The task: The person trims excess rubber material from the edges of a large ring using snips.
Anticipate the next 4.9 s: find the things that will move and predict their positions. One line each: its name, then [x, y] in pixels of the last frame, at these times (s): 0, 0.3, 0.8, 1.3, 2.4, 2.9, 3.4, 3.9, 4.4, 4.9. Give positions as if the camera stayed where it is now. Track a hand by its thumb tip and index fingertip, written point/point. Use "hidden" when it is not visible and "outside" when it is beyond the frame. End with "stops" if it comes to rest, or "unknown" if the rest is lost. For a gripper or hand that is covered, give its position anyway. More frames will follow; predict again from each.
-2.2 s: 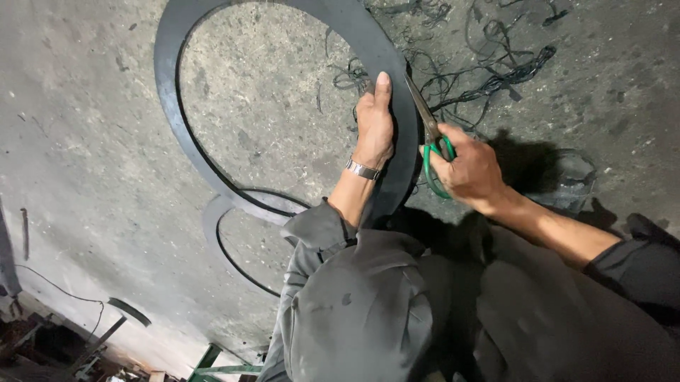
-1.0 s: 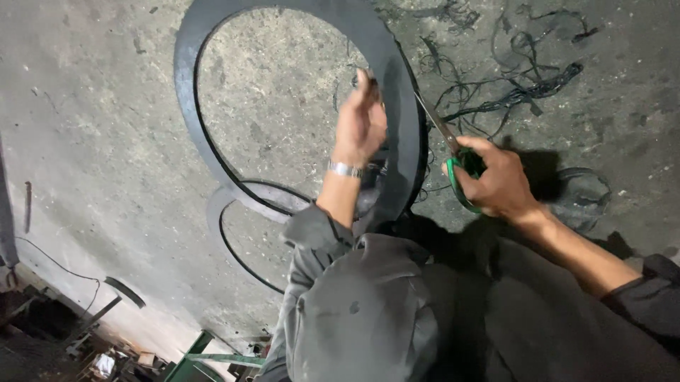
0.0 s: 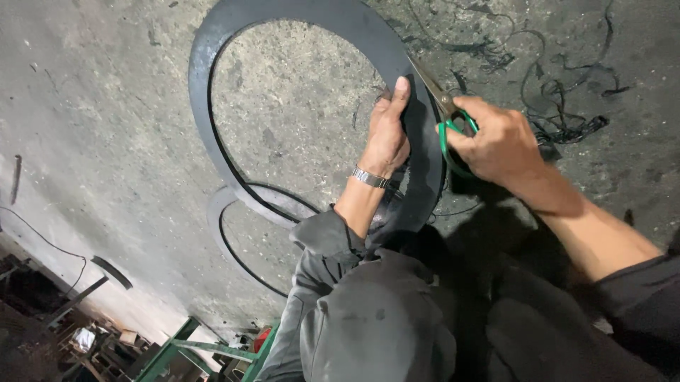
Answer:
large black rubber ring: [398, 64] [397, 67] [399, 55] [481, 50] [437, 113] [449, 80] [452, 88] [451, 76] stops
green-handled snips: [447, 110] [441, 83] [434, 53] [517, 59] [461, 142] [489, 179] [484, 179] [482, 155] [483, 120] [486, 174]
left hand: [399, 83]/[415, 79] [402, 86]/[419, 81] [413, 90]/[427, 85] [417, 137]/[403, 127] [358, 153]/[358, 143] [435, 77]/[441, 99] [435, 81]/[449, 90] [442, 85]/[454, 99] [448, 92]/[459, 93] [447, 87]/[458, 92]
right hand: [441, 131]/[449, 108] [441, 99]/[449, 71] [426, 75]/[441, 44] [498, 87]/[522, 48] [446, 163]/[457, 139] [476, 197]/[496, 174] [470, 195]/[488, 172] [467, 170]/[487, 148] [468, 128]/[489, 108] [469, 192]/[489, 167]

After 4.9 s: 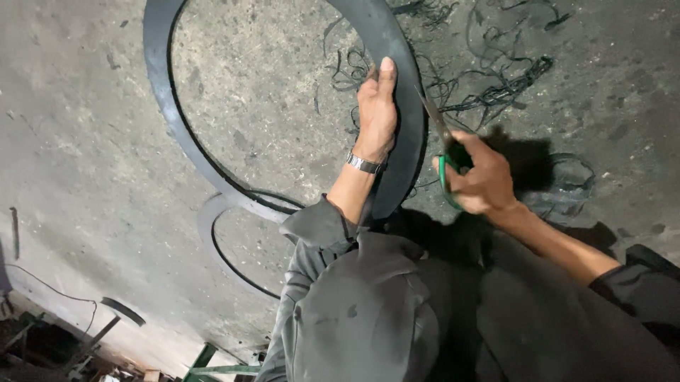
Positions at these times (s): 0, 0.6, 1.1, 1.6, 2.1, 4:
large black rubber ring: [395, 53] [387, 48] [384, 51] [380, 54] [392, 20] [374, 191]
green-handled snips: [446, 142] [435, 121] [425, 87] [404, 32] [418, 1] hidden
left hand: [389, 61]/[405, 64] [387, 66]/[401, 67] [384, 71]/[399, 67] [389, 83]/[403, 87] [423, 93]/[429, 90] [321, 179]/[327, 165]
right hand: [433, 163]/[449, 135] [424, 140]/[429, 123] [419, 99]/[439, 60] [393, 49]/[409, 10] [404, 32]/outside unknown

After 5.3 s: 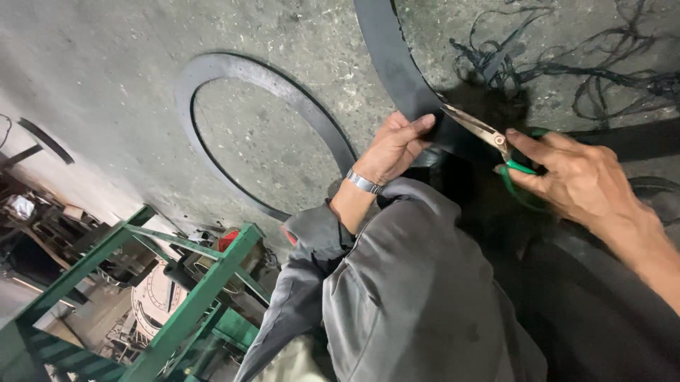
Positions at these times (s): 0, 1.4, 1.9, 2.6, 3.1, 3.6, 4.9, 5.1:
large black rubber ring: [409, 90] [447, 74] [441, 99] [460, 106] [461, 107] [459, 107] [481, 99] [476, 99]
green-handled snips: [499, 143] [510, 115] [537, 133] [571, 156] [562, 156] [531, 143] hidden hidden
left hand: [428, 119]/[439, 112] [485, 147]/[492, 119] [397, 28]/[412, 36] [438, 91]/[458, 93] [442, 92]/[459, 100] [446, 96]/[464, 105] [431, 39]/[461, 28] outside
right hand: [512, 179]/[516, 133] [503, 139]/[524, 102] unknown

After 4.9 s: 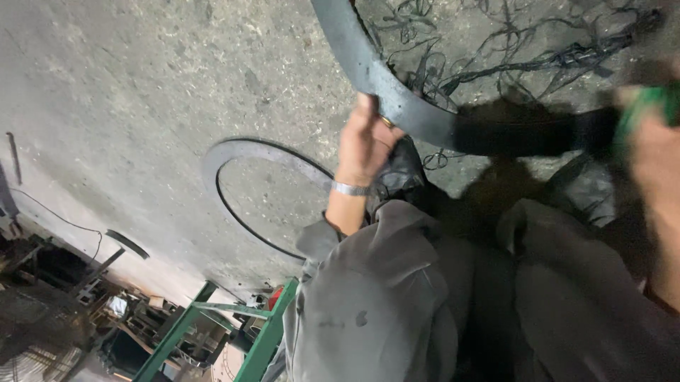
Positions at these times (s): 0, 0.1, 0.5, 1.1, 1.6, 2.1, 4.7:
large black rubber ring: [425, 122] [421, 123] [423, 124] [416, 127] [418, 131] [391, 113] [409, 138]
green-handled snips: hidden hidden hidden [519, 139] [499, 139] [465, 137] hidden
left hand: [363, 94]/[388, 76] [332, 75]/[371, 61] [353, 79]/[370, 77] [394, 119]/[412, 112] [403, 126]/[419, 119] [405, 127]/[419, 120] [384, 131]/[403, 129]

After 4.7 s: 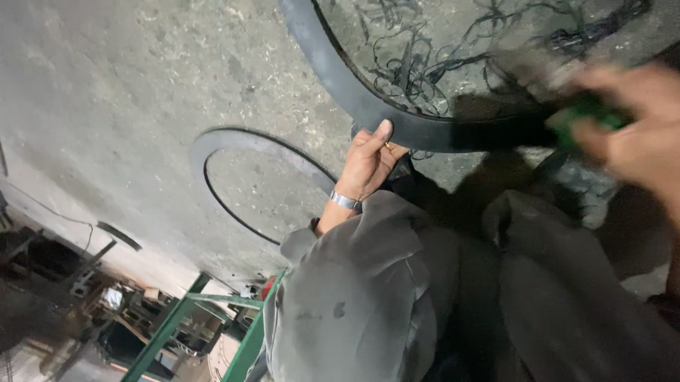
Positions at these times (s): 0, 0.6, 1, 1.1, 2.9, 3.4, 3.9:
large black rubber ring: [409, 129] [403, 132] [387, 119] [385, 119] [408, 121] [418, 128] [415, 135]
green-handled snips: hidden [485, 141] [460, 137] [450, 140] hidden [511, 134] [482, 142]
left hand: [383, 122]/[403, 119] [387, 128]/[405, 126] [393, 128]/[409, 121] [395, 131]/[410, 121] [364, 93]/[383, 87] [393, 120]/[409, 114] [396, 127]/[413, 123]

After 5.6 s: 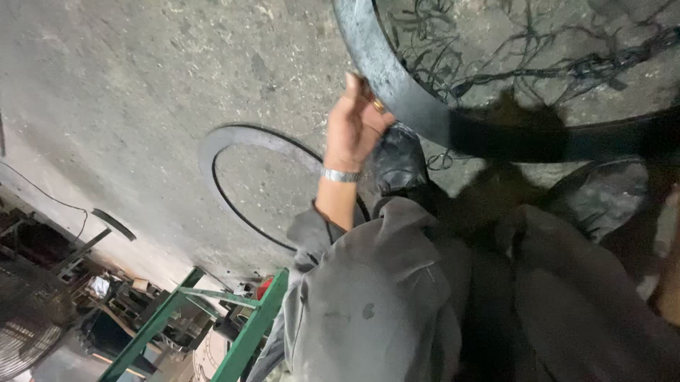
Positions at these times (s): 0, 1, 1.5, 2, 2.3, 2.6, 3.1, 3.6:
large black rubber ring: [430, 119] [428, 136] [434, 139] [433, 131] [423, 142] [421, 142] [399, 121] [398, 102]
green-handled snips: hidden hidden hidden hidden [503, 153] [486, 150] [457, 143] [439, 117]
left hand: [355, 76]/[377, 76] [372, 101]/[392, 98] [380, 102]/[402, 99] [405, 118]/[425, 115] [400, 130]/[413, 120] [404, 132]/[421, 126] [409, 135]/[425, 131] [441, 146]/[437, 160]

